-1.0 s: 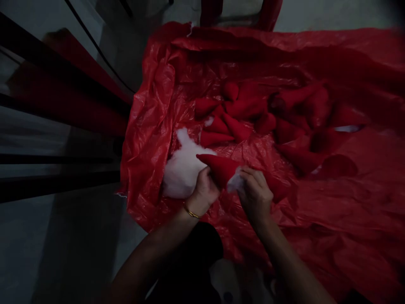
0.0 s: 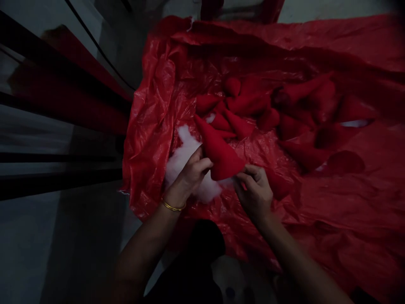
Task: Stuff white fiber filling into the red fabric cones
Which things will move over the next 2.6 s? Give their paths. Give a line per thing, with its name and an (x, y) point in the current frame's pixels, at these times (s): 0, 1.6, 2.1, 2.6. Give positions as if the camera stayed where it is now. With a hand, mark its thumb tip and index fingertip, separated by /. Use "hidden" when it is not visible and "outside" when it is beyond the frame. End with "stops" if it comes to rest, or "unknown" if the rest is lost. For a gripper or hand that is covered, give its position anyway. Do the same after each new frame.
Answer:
red fabric cone: (219, 154) hidden (221, 164) (227, 168)
right hand: (235, 177)/(229, 176) (234, 198)/(219, 185) (231, 186)/(222, 175) (232, 193)/(228, 195)

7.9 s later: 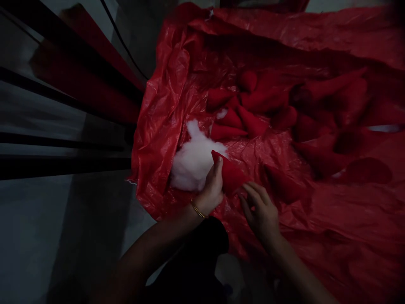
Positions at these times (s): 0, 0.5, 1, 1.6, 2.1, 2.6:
red fabric cone: (232, 175) (236, 179) (238, 181) (247, 173) (239, 176) (243, 183)
right hand: (241, 195)/(238, 189) (235, 200)/(229, 197) (244, 197)/(254, 183) (258, 195)/(258, 191) (248, 190)/(242, 188) (244, 187)/(237, 185)

